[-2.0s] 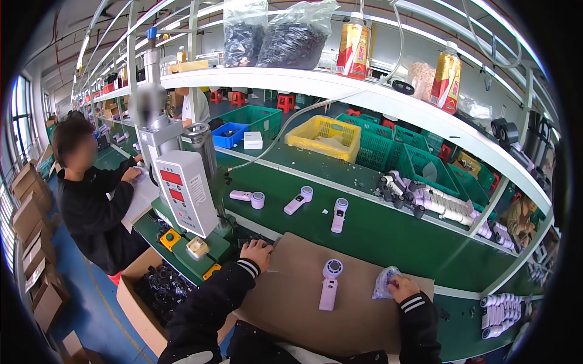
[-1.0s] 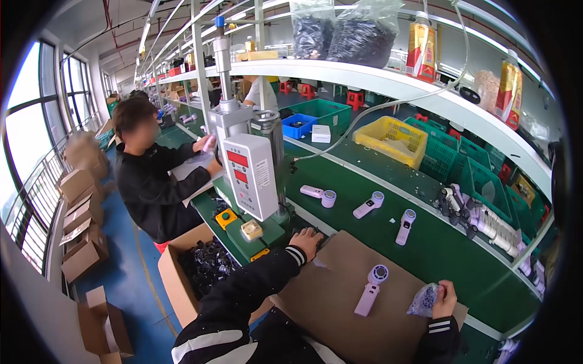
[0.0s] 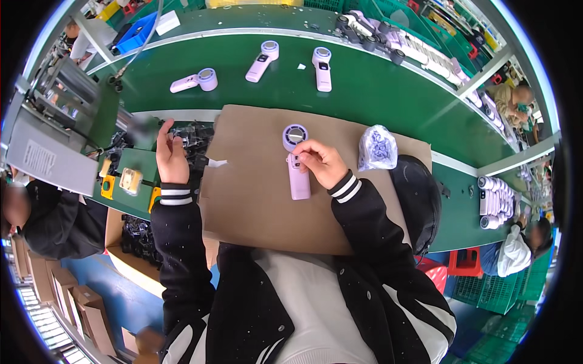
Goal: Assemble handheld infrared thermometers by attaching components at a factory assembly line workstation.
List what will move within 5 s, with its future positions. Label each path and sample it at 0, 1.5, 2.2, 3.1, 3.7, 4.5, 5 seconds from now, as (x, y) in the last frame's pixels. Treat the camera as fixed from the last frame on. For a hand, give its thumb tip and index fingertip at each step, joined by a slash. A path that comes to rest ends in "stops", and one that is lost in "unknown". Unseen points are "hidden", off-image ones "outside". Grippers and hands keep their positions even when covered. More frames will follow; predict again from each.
lilac handheld device: (297, 164) (297, 164) (294, 163) (294, 149) (302, 143) (333, 127) (319, 115)
small black display cover: hidden (280, 160) (294, 159) (296, 150) (302, 151) (312, 128) (318, 117)
left hand: (182, 146)/(180, 127) (268, 165)/(270, 160) (281, 163)/(276, 159) (291, 159)/(287, 145) (298, 164)/(294, 144) (322, 139)/(319, 127) (317, 128)/(316, 119)
right hand: (301, 158)/(295, 154) (300, 159)/(302, 155) (305, 161)/(307, 156) (300, 160)/(305, 137) (309, 162)/(307, 144) (334, 149)/(330, 132) (326, 147)/(323, 129)

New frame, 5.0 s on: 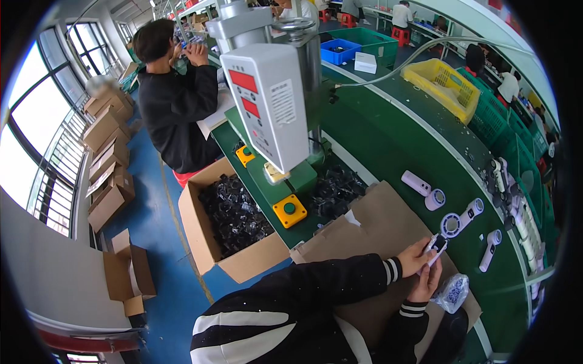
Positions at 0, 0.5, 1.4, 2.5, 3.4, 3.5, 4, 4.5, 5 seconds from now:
lilac handheld device: (440, 241) (419, 205) (467, 214) stops
lilac handheld device: (424, 189) (424, 189) (438, 204) (409, 258) stops
small black display cover: (439, 243) (417, 205) (468, 212) stops
left hand: (432, 250)/(435, 242) (425, 218)/(422, 205) (426, 230)/(422, 207) (415, 240)/(413, 226) (413, 238)/(418, 223) (403, 226)/(408, 212) (345, 178)/(352, 165) (340, 182)/(349, 169) (393, 216)/(402, 205)
right hand: (427, 267)/(434, 253) (421, 237)/(416, 222) (426, 197)/(434, 192) (409, 268)/(415, 253) (408, 277)/(411, 262) (424, 281)/(428, 269) (456, 294)/(457, 291) (453, 292)/(454, 292) (473, 286)/(472, 284)

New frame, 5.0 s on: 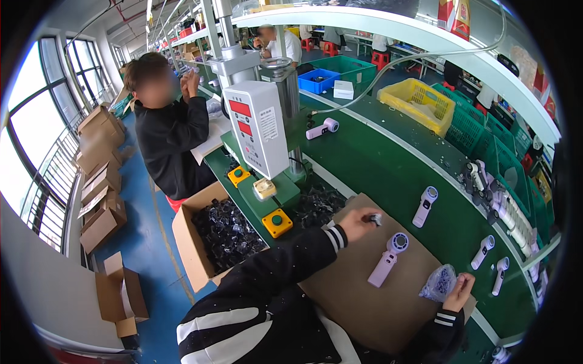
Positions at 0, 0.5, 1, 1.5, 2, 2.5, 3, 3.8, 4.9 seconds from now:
small black display cover: (374, 218) (396, 240) (392, 242) (381, 236) (387, 241) (377, 237) (375, 235) (375, 233) (389, 260)
left hand: (369, 223)/(377, 213) (394, 247)/(401, 239) (393, 246)/(402, 236) (382, 239)/(385, 234) (381, 242)/(383, 237) (375, 240)/(378, 236) (369, 241)/(371, 237) (369, 239)/(370, 236) (383, 256)/(384, 255)
right hand: (459, 278)/(459, 277) (452, 279)/(452, 279) (447, 284)/(447, 283) (441, 262)/(439, 260) (404, 253)/(400, 250) (398, 263)/(397, 260) (393, 272)/(395, 268) (386, 267)/(389, 263) (393, 269)/(393, 273)

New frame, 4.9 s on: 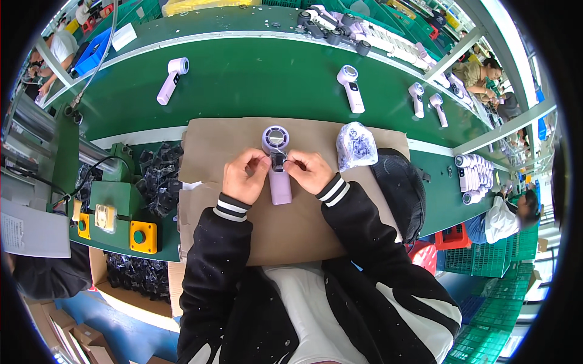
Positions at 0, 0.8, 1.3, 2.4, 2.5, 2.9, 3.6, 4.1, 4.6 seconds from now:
lilac handheld device: (278, 166) (274, 147) (266, 136) (278, 80) (303, 61) stops
small black display cover: (278, 161) (254, 162) hidden (274, 79) (304, 57) stops
left hand: (267, 165)/(267, 163) (270, 157)/(265, 146) (267, 147)/(259, 130) (270, 138)/(249, 119) (276, 142)/(256, 124) (276, 126)/(270, 110) (276, 120)/(280, 113) (279, 121)/(280, 114) (281, 121)/(280, 114)
right hand: (290, 166)/(293, 170) (285, 153)/(277, 141) (287, 139)/(279, 126) (305, 85)/(297, 92) (302, 92)/(300, 97) (290, 109)/(296, 100) (298, 113)/(292, 105) (295, 114)/(287, 107) (288, 116)/(282, 111)

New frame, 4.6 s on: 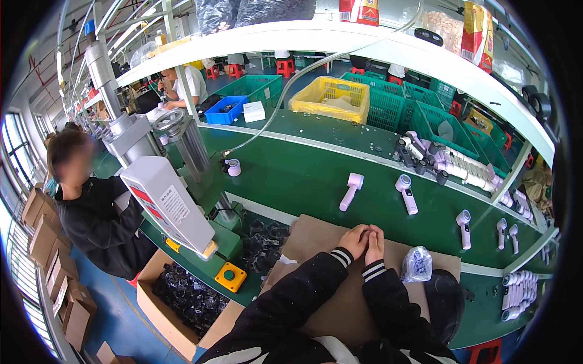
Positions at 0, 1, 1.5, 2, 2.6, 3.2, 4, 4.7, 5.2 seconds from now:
left hand: (368, 236)/(369, 230) (368, 235)/(368, 229) (368, 235)/(368, 230) (368, 235)/(368, 231) (367, 237)/(368, 230) (366, 237)/(367, 230) (364, 240)/(367, 236) (366, 241)/(369, 238) (361, 212)/(365, 205)

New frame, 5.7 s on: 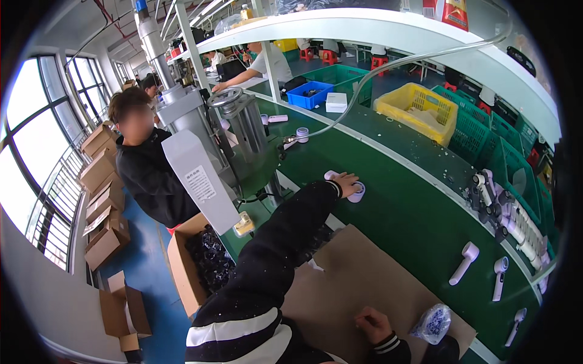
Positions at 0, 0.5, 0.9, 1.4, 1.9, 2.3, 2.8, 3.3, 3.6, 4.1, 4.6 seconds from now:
lilac handheld device: (345, 185) (351, 182) (349, 188) (362, 191) (380, 202) (365, 272) (365, 281) stops
small black display cover: hidden hidden hidden hidden hidden hidden hidden (323, 229) (326, 235) (326, 224) (369, 260)
tiny lilac button: hidden hidden hidden hidden hidden (372, 302) (372, 300) (366, 280) hidden hidden hidden
left hand: (357, 199)/(359, 183) (370, 199)/(358, 178) (352, 198)/(358, 185) (361, 196)/(363, 186) (366, 217)/(365, 203) (365, 277)/(355, 264) (317, 239)/(319, 234) (316, 233)/(319, 223) (319, 239)/(321, 230) (326, 233)/(324, 227) (365, 268)/(366, 260)
right hand: (358, 322)/(357, 321) (363, 321)/(361, 320) (364, 318)/(361, 316) (369, 316)/(366, 313) (369, 309)/(368, 305) (370, 307)/(373, 304) (373, 304)/(375, 302) (367, 288)/(367, 286) (367, 288)/(369, 284) (370, 275)/(372, 269) (379, 271)/(379, 269)

